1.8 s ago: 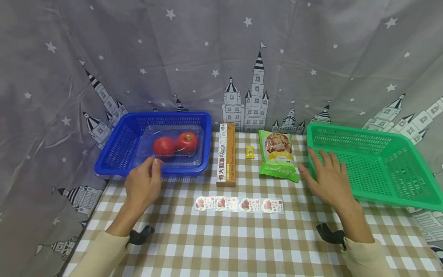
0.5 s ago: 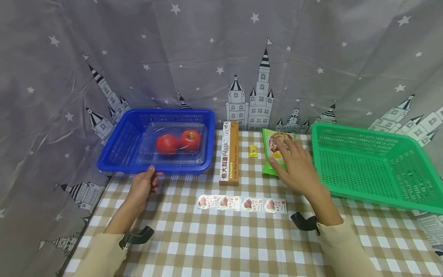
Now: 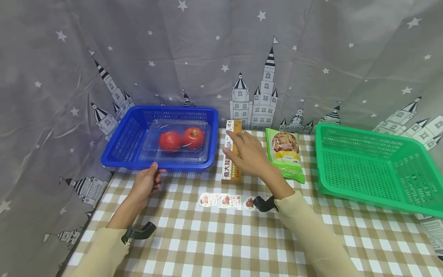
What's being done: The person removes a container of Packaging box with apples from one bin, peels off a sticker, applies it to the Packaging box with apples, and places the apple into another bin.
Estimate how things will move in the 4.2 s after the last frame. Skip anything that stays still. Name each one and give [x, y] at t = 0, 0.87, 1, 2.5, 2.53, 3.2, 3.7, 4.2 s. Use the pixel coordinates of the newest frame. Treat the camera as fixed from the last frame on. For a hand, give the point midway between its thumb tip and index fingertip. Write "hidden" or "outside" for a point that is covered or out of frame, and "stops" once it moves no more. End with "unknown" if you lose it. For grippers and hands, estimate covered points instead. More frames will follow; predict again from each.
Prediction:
clear plastic box with two apples: [177, 140] [177, 140] [177, 140] [166, 138] [166, 138] [163, 130] [166, 137] [191, 159]
right hand: [217, 140] [182, 131] [182, 133] [182, 135] [182, 135] [185, 127] [194, 132] [222, 153]

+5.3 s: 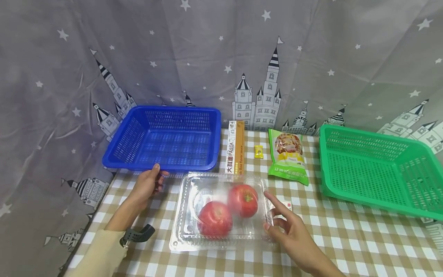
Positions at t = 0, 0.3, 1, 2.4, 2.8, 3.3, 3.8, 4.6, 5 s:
clear plastic box with two apples: [221, 212] [229, 220] [241, 236] stops
red and white fruit sticker: hidden hidden hidden hidden hidden [213, 190] [218, 190] [223, 188] [227, 189]
white backing strip of stickers: [246, 204] [246, 204] [246, 204] [246, 204] [248, 204] [247, 199] [241, 196] [223, 196] [219, 188]
left hand: [156, 169] [156, 169] [156, 169] [195, 196] [197, 197] [197, 187] [204, 184] [211, 185] [203, 184]
right hand: [255, 208] [261, 220] [268, 239] [273, 228] [278, 215] [274, 190] [235, 182] [218, 188] [224, 187]

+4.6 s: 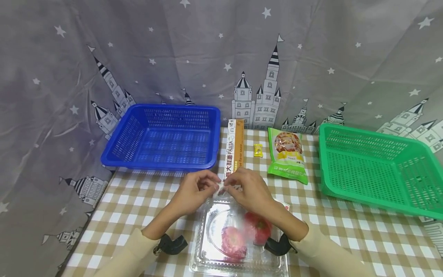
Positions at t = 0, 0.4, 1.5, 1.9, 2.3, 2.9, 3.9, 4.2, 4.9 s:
red and white fruit sticker: [222, 187] [226, 187] [257, 215] [255, 224] [250, 229] [248, 231] stops
white backing strip of stickers: [223, 195] [219, 187] [246, 191] stops
left hand: [211, 184] [202, 183] [191, 195] [192, 208] [194, 218] [197, 224] stops
right hand: [217, 187] [223, 186] [255, 206] [251, 216] [246, 222] [245, 226] [239, 227] [237, 231] [237, 230]

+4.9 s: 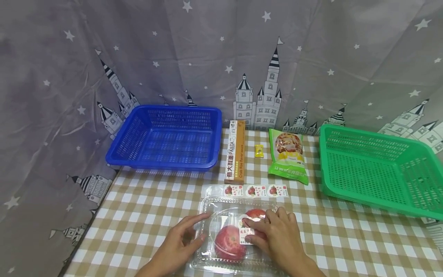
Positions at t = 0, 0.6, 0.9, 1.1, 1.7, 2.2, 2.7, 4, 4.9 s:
clear plastic box with two apples: [239, 235] [240, 233] [240, 233] [240, 233] [241, 231] [249, 214] [273, 184] [348, 159] [375, 166]
red and white fruit sticker: [247, 232] [247, 230] [247, 230] [247, 230] [249, 226] [255, 206] [279, 175] [355, 149] [386, 160]
left hand: [200, 223] [201, 227] [201, 227] [201, 227] [200, 224] [206, 206] [230, 176] [306, 144] [343, 151]
right hand: [237, 228] [276, 207] [310, 197] [329, 194] [343, 197] stops

